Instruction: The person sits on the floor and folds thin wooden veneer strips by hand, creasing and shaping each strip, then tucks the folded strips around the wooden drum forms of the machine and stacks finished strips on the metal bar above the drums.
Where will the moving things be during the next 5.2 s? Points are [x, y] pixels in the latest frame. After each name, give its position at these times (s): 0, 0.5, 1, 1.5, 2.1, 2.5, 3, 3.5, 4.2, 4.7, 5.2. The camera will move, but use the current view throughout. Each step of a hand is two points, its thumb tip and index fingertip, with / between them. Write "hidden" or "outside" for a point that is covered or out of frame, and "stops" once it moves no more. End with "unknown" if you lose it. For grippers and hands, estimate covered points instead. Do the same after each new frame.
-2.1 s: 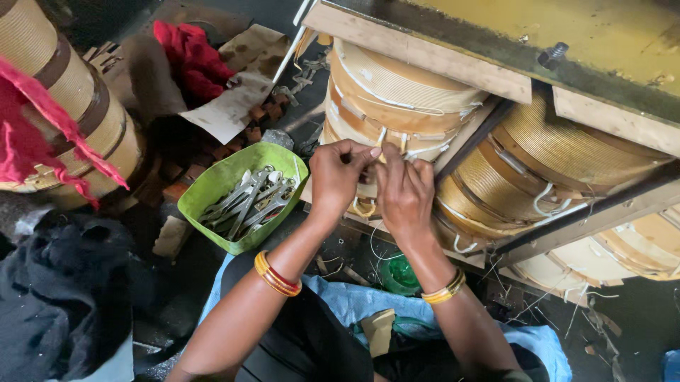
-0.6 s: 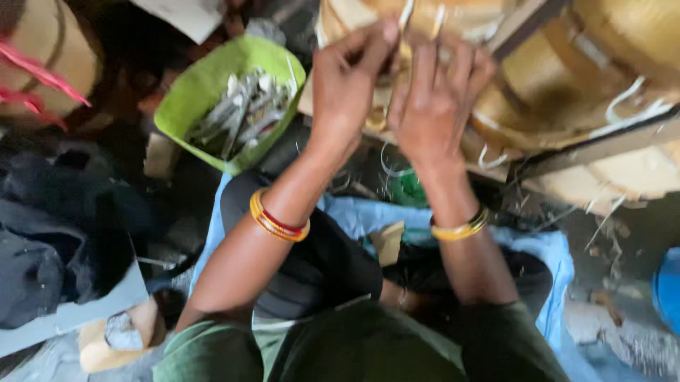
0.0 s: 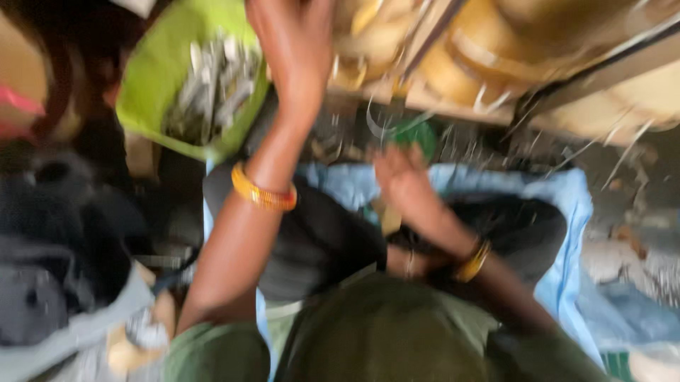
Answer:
long tan paper sheet: hidden hidden hidden hidden hidden hidden [466, 153] [359, 281] [378, 249] [411, 248] [347, 252]
right hand: [386, 183]/[376, 155] [411, 165]/[416, 124] [538, 155]/[564, 121] [660, 171]/outside outside outside outside [495, 271]/[486, 255] [539, 255]/[540, 252] [558, 249]/[556, 248] [547, 246]/[539, 246]

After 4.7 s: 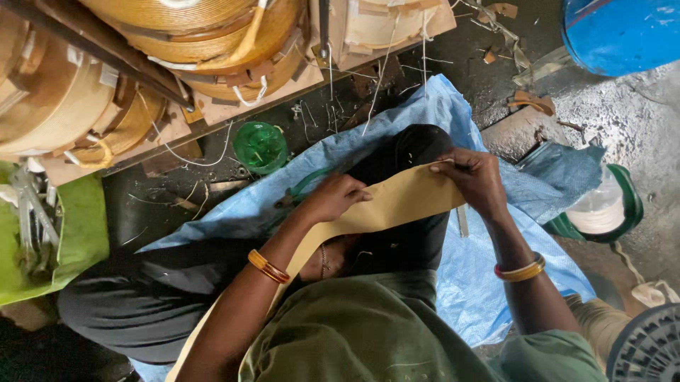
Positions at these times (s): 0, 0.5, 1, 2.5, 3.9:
long tan paper sheet: [308, 244] [250, 284] [257, 287] [252, 282] [252, 282]
left hand: [373, 200]/[364, 200] [376, 185]/[373, 196] [376, 192]/[375, 193] [401, 181]/[398, 164] [400, 192]/[404, 180]
right hand: [435, 167]/[435, 165] [436, 162]/[431, 166] [437, 159]/[431, 162] [465, 160]/[459, 160] [455, 192]/[453, 184]

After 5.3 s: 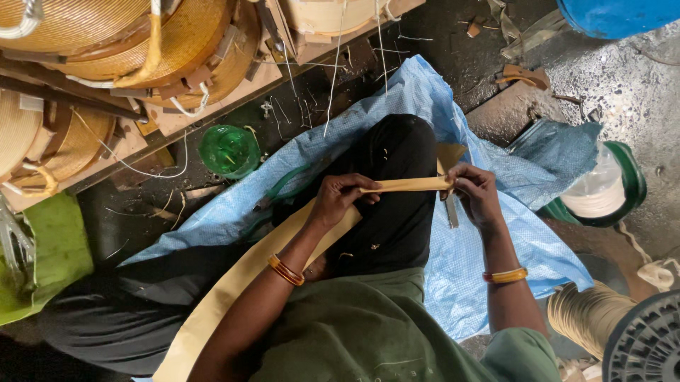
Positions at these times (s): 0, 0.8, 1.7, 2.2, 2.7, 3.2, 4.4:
short tan paper strip: [409, 185] [409, 182] [183, 221] [172, 233] [183, 217] [234, 203] [290, 126]
left hand: [368, 189]/[379, 186] [376, 188]/[370, 177] [177, 260]/[184, 252] [172, 265]/[176, 240] [171, 215]/[177, 207] [217, 174]/[215, 161] [216, 105]/[199, 83]
right hand: [452, 174]/[448, 174] [489, 149]/[496, 131] [247, 170]/[228, 142] [249, 170]/[219, 145] [236, 173]/[204, 146] [268, 188]/[245, 149] [281, 100]/[273, 101]

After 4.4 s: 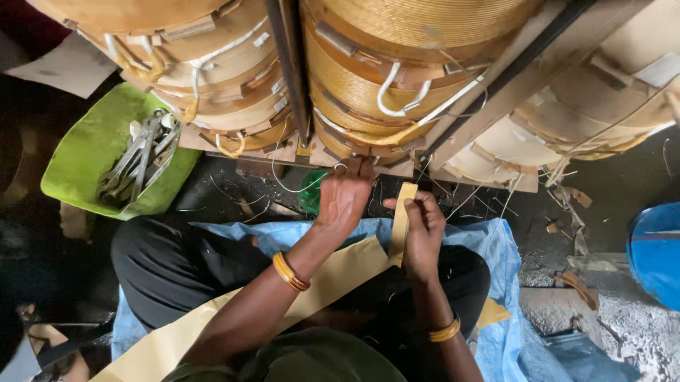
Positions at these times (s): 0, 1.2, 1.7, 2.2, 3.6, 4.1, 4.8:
short tan paper strip: [402, 221] [371, 204] [379, 206] [363, 172] [379, 184] [365, 162] [359, 148]
left hand: [366, 177]/[368, 160] [362, 166]/[359, 157] [364, 169]/[363, 159] [342, 160]/[345, 152] [361, 177]/[362, 165] [363, 169]/[355, 159] [366, 175]/[362, 164]
right hand: [409, 201]/[402, 197] [367, 176]/[358, 171] [366, 179]/[359, 168] [364, 174]/[362, 182] [381, 186]/[384, 188] [382, 147]/[370, 153] [368, 171]/[361, 157]

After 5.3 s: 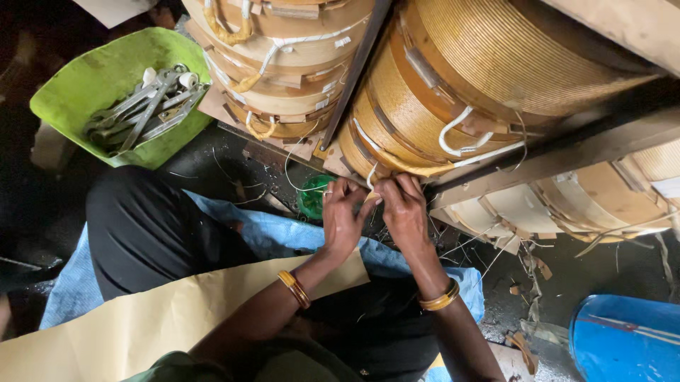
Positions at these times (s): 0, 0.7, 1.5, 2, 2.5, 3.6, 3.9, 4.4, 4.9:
short tan paper strip: [373, 196] [374, 178] [379, 186] [372, 195] [360, 207] [385, 185] [374, 188] [368, 192] [367, 194]
left hand: [376, 203]/[367, 196] [360, 184]/[366, 191] [369, 189]/[370, 181] [371, 197]/[373, 184] [368, 194]/[364, 198] [360, 188]/[370, 178] [366, 184]/[375, 175] [365, 188]/[364, 182] [361, 195]/[360, 186]
right hand: [383, 188]/[380, 186] [387, 190]/[392, 188] [372, 197]/[379, 179] [379, 193]/[373, 188] [379, 203]/[382, 184] [363, 198]/[375, 186] [370, 189]/[361, 189] [350, 221]/[369, 200] [301, 214]/[303, 190]

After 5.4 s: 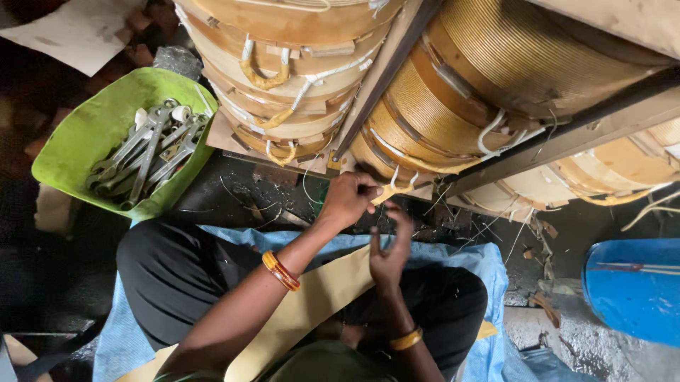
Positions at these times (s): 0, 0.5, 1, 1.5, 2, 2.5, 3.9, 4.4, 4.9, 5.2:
left hand: [382, 189]/[378, 190] [382, 189]/[377, 187] [385, 195]/[373, 194] [380, 194]/[372, 199] [378, 175]/[377, 187] [396, 188]/[402, 164] [399, 190]/[396, 175] [389, 184]/[388, 183] [385, 188]/[381, 184] [389, 186]/[396, 177]
right hand: [373, 224]/[388, 206] [387, 217]/[391, 213] [321, 226]/[324, 195] [348, 219]/[368, 196] [388, 196]/[389, 194] [401, 190]/[390, 181] [401, 214]/[404, 191] [391, 207]/[396, 185] [387, 200]/[390, 190] [397, 189]/[398, 187]

